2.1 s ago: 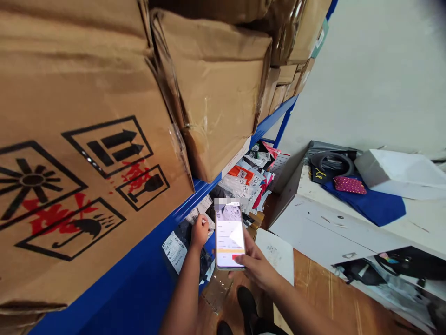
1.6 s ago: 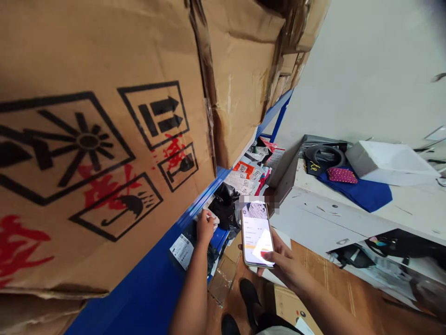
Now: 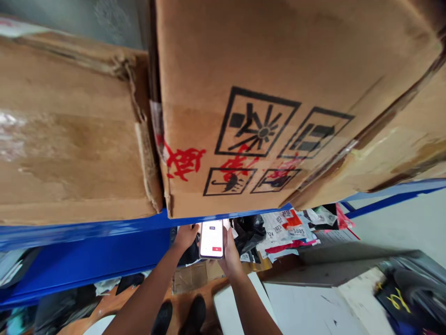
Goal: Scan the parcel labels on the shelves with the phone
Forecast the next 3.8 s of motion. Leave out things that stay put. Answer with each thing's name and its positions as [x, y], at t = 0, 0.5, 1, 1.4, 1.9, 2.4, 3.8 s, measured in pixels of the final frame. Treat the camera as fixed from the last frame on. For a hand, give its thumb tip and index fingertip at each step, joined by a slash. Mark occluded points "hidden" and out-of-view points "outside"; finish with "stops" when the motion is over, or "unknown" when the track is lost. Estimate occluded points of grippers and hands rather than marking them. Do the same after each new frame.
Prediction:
smartphone: [212, 238] [211, 238] [211, 239] [227, 247] [250, 270] [244, 274] [190, 237]
small white plastic parcel: hidden hidden hidden [208, 229] [215, 229] [217, 225] [221, 223]
right hand: [227, 225]/[212, 221] [226, 224]/[212, 219] [213, 246]/[217, 220] [226, 268]/[232, 232] [249, 290]/[254, 255] [250, 297]/[248, 259] [196, 230]/[189, 227]

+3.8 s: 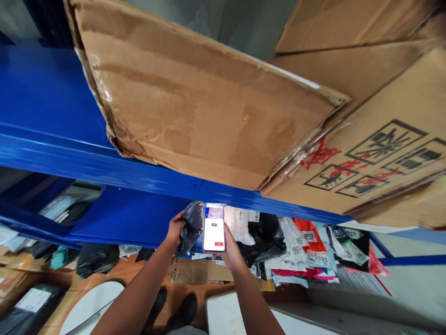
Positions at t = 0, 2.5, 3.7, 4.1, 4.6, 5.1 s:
smartphone: [215, 228] outside [197, 232] stops
right hand: [223, 223]/[213, 219] outside/[284, 319] [200, 231]/[202, 220] [200, 232]/[201, 220] [190, 249]/[203, 223] [191, 248]/[204, 222]

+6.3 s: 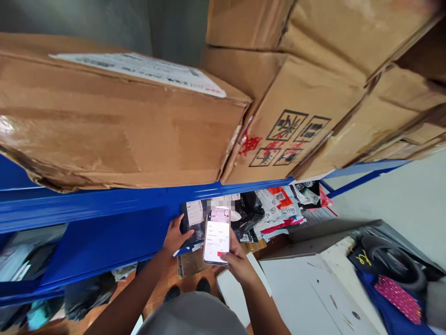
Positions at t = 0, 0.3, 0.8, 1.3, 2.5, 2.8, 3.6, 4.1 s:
smartphone: [217, 235] [247, 250] [259, 258] [286, 274] [248, 289] [244, 287] [247, 290] [246, 297]
dark grey plastic parcel with white label: hidden [200, 216] [200, 215] [203, 214] [208, 222] stops
right hand: [218, 256]/[221, 222] [244, 265]/[250, 236] [260, 276]/[263, 247] [299, 294]/[287, 266] [253, 289]/[253, 275] [257, 302]/[253, 279] [257, 305]/[256, 281] [245, 318]/[252, 283]

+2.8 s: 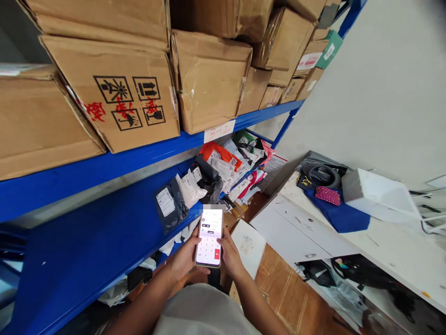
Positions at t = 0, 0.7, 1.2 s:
left hand: [201, 237]/[206, 227] [200, 257]/[204, 223] [200, 253]/[206, 230]
right hand: [218, 240]/[214, 227] [216, 241]/[215, 227] [209, 254]/[214, 231]

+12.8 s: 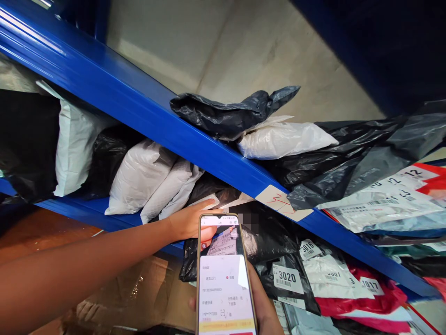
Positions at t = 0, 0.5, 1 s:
black plastic parcel with white label: [203, 221] [205, 225] [211, 232]
left hand: [211, 226]/[208, 235] [211, 228]/[210, 232] [213, 229]/[219, 221]

